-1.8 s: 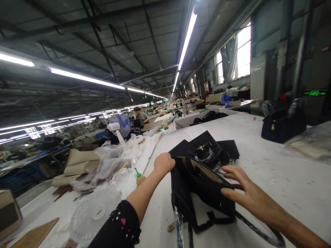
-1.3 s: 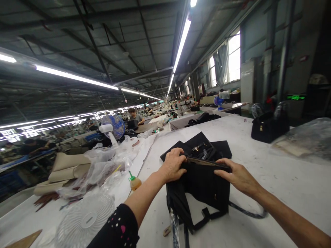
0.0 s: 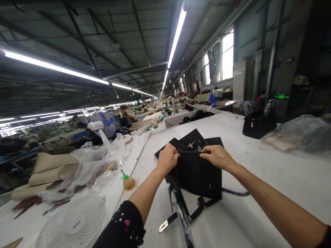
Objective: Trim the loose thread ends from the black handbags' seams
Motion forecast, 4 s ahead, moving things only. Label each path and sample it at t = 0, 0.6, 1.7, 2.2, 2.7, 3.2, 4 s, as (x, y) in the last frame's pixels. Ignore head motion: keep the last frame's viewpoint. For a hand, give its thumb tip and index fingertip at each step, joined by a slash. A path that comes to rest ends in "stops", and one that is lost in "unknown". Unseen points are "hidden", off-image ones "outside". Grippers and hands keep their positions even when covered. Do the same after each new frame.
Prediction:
left hand: (179, 154)/(177, 156) (179, 154)/(176, 155) (168, 155)/(167, 158) (165, 164)/(164, 155) (170, 156)/(171, 156) (169, 156)/(171, 156) (175, 156)/(175, 156)
right hand: (202, 154)/(202, 156) (187, 154)/(190, 155) (182, 153)/(184, 153) (181, 154)/(182, 154) (180, 153)/(181, 153) (174, 154)/(176, 154) (180, 155)/(177, 155)

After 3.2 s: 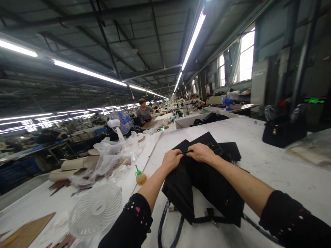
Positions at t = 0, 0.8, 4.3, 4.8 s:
black handbag shell with straps: (201, 182) (204, 183) (204, 197) (199, 201)
left hand: (182, 156)/(183, 156) (188, 156)/(188, 157) (172, 215)/(169, 188) (170, 194)/(172, 184)

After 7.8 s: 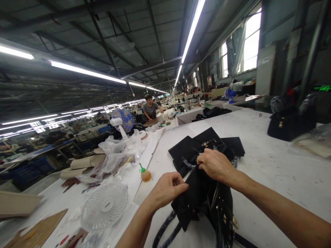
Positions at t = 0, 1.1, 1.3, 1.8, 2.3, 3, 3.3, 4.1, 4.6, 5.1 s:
black handbag shell with straps: (204, 194) (204, 191) (203, 189) (201, 191) (196, 198) (201, 191) (200, 185) (200, 184) (201, 184) (204, 187)
left hand: (189, 185)/(186, 186) (195, 172)/(201, 169) (200, 171)/(203, 166) (197, 162)/(195, 168) (176, 170)/(173, 168) (192, 165)/(188, 164) (185, 159)/(182, 162) (187, 164)/(188, 161) (188, 165)/(189, 162) (189, 162)/(192, 159)
right hand: (201, 166)/(201, 167) (211, 158)/(210, 158) (210, 158)/(210, 159) (210, 168)/(205, 156) (212, 192)/(210, 169) (215, 178)/(211, 167) (215, 168)/(213, 162) stops

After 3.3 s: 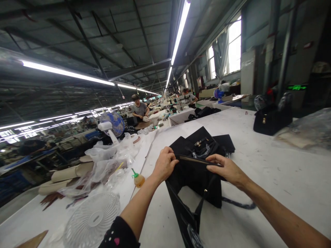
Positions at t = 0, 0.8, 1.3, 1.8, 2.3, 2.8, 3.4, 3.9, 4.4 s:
left hand: (178, 161)/(176, 163) (181, 165)/(181, 162) (182, 166)/(183, 163) (183, 163)/(186, 160) (188, 162)/(186, 162) (188, 158)/(185, 159) (188, 156)/(185, 159) (187, 156)/(183, 159) (178, 158)/(177, 159)
right hand: (208, 167)/(206, 161) (206, 165)/(205, 163) (206, 166)/(205, 164) (208, 166)/(206, 164) (209, 167)/(207, 163) (209, 163)/(208, 160) (207, 159)/(207, 160) (194, 157)/(199, 159) (190, 156)/(193, 157)

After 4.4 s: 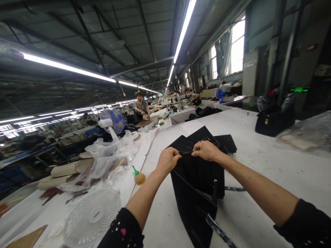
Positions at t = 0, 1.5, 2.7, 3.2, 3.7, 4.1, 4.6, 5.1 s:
black handbag shell with straps: (198, 187) (202, 185) (204, 192) (205, 192) (203, 188) stops
left hand: (181, 156)/(180, 157) (173, 168)/(174, 162) (180, 163)/(179, 161) stops
right hand: (192, 154)/(195, 155) (191, 160)/(193, 161) (185, 159)/(184, 159) (185, 159)/(186, 160) (192, 145)/(192, 145) (188, 159)/(186, 158) (186, 159)/(186, 160) (184, 160)/(183, 161)

